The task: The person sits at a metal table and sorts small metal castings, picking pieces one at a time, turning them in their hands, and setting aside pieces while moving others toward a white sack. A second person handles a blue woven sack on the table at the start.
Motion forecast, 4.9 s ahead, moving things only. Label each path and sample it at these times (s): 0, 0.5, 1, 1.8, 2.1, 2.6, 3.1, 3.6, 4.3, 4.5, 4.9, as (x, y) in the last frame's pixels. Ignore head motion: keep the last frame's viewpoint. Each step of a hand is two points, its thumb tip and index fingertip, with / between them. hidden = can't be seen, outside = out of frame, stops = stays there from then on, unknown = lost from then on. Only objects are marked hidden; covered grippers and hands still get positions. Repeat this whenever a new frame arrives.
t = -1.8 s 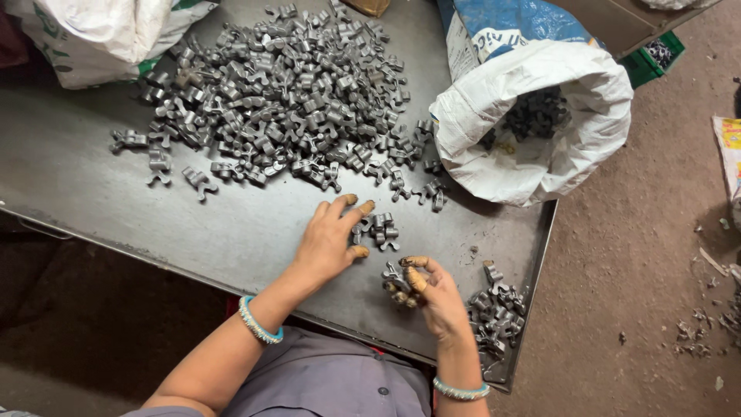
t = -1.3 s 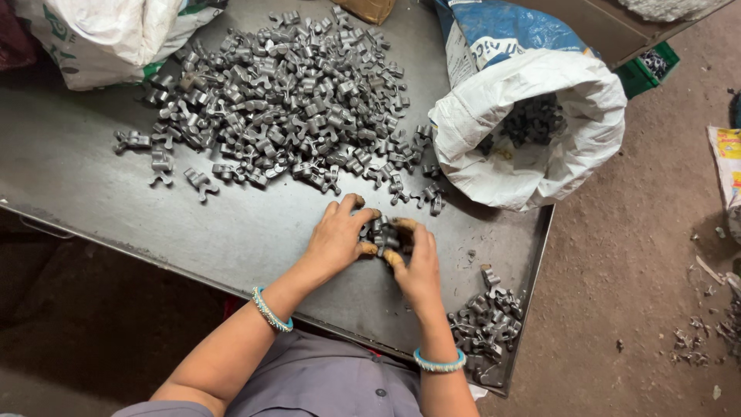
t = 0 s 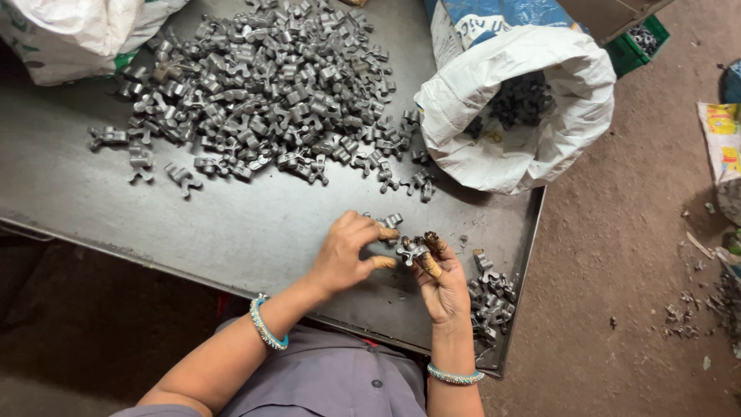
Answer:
small metal casting: (410, 249) (387, 266) hidden hidden hidden hidden hidden hidden hidden hidden hidden
small metal casting: (393, 220) (393, 220) (393, 220) (393, 220) (387, 238) (390, 254) hidden hidden hidden hidden hidden
small metal casting: hidden hidden hidden (368, 231) (361, 229) (363, 234) (371, 233) (381, 240) hidden hidden hidden
bunch of metal castings: (218, 146) (218, 146) (218, 146) (218, 146) (218, 146) (218, 146) (218, 146) (218, 146) (218, 146) (218, 146) (191, 137)
left hand: (389, 260)/(390, 232) (379, 253)/(375, 243) (362, 233)/(358, 210) (373, 257)/(369, 215) (368, 231)/(370, 208) (368, 227)/(360, 219) (361, 228)/(357, 218) (366, 243)/(364, 227) (197, 210)/(142, 128) (193, 206)/(136, 109) (199, 180)/(161, 91)
right hand: (428, 257)/(431, 239) (402, 261)/(401, 255) (386, 233)/(398, 214) (417, 249)/(419, 233) (376, 249)/(395, 225) (400, 268)/(413, 257) (444, 225)/(453, 204) (382, 256)/(390, 238) (487, 177)/(518, 167) (367, 179)/(382, 156) (207, 179)/(188, 115)

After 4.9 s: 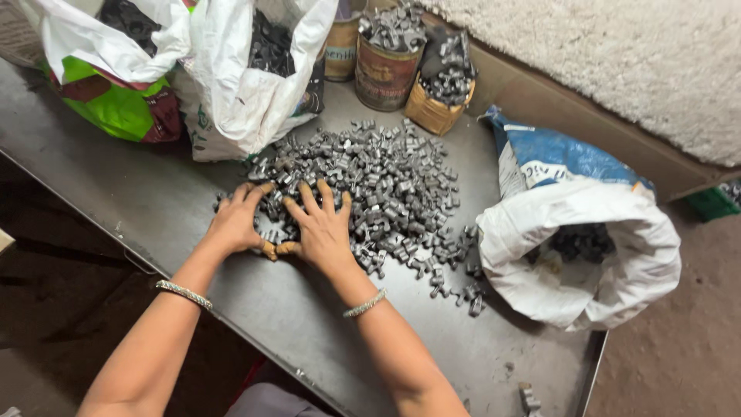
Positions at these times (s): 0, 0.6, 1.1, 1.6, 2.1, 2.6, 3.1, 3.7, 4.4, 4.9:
bunch of metal castings: (281, 214) (382, 284) (412, 317) (438, 314) stops
small metal casting: hidden hidden hidden (414, 338) (442, 368) (446, 376) (449, 378) hidden hidden hidden
left hand: (275, 249)/(271, 176) (373, 324)/(370, 251) (390, 337)/(401, 286) (387, 356)/(397, 299) (407, 325)/(414, 279) (415, 337)/(419, 316) (418, 339)/(433, 362) (481, 329)/(492, 301) (427, 361)/(434, 366) (483, 332)/(490, 310)
right hand: (282, 250)/(285, 197) (384, 315)/(386, 274) (438, 346)/(458, 329) (419, 365)/(418, 349) (459, 396)/(463, 373) (457, 394)/(473, 382) (466, 393)/(469, 379) (432, 383)/(428, 365) (464, 399)/(470, 387) (441, 393)/(470, 382)

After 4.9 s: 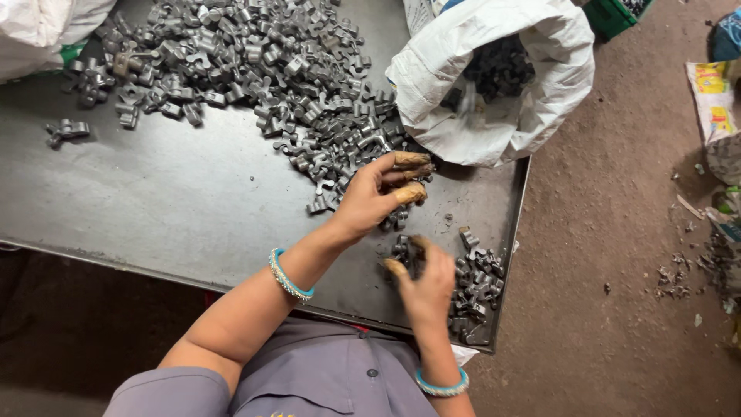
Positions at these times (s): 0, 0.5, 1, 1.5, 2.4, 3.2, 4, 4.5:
small metal casting: hidden hidden hidden hidden hidden hidden (386, 220) (375, 239)
left hand: (418, 194)/(421, 171) (356, 223)/(376, 235) (386, 255)/(382, 247) (395, 176)/(404, 163) (368, 241)/(368, 239) (359, 228)/(368, 240) (336, 224)/(332, 187) (340, 241)/(348, 202)
right hand: (394, 261)/(417, 243) (405, 259)/(415, 240) (407, 257)/(407, 252) (383, 225)/(382, 205) (392, 254)/(399, 232) (403, 255)/(396, 250) (425, 221)/(429, 210) (384, 253)/(394, 243)

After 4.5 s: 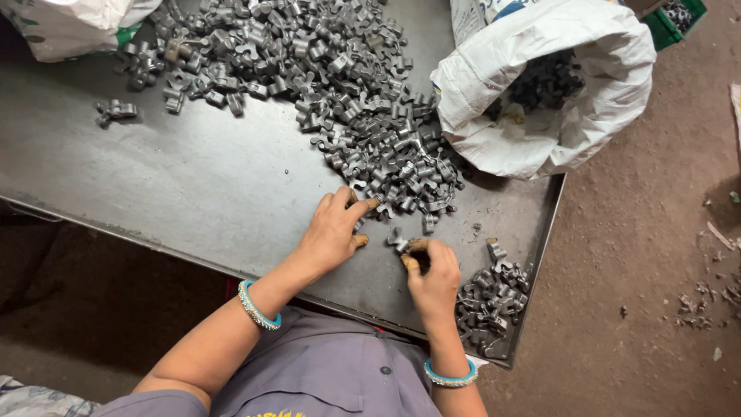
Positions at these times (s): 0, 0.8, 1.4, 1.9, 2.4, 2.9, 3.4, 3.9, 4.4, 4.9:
small metal casting: hidden hidden (428, 208) (429, 235) (410, 245) hidden hidden hidden hidden hidden
small metal casting: hidden hidden hidden hidden (429, 220) (429, 220) (429, 237) hidden hidden hidden
small metal casting: hidden hidden hidden hidden hidden hidden (407, 215) (407, 215) (396, 219) (399, 241)
left hand: (364, 240)/(376, 203) (393, 256)/(392, 247) (395, 242)/(389, 217) (406, 227)/(412, 212) (393, 227)/(399, 231) (371, 204)/(388, 223) (390, 224)/(391, 216) (381, 221)/(374, 204) (381, 227)/(384, 198) (391, 246)/(389, 204)
right hand: (406, 257)/(418, 248) (416, 260)/(413, 247) (425, 212)/(444, 194) (455, 245)/(456, 235) (439, 250)/(428, 243) (456, 208)/(475, 186) (435, 242)/(447, 232) (437, 238)/(443, 220) (398, 233)/(414, 220) (412, 246)/(412, 232)

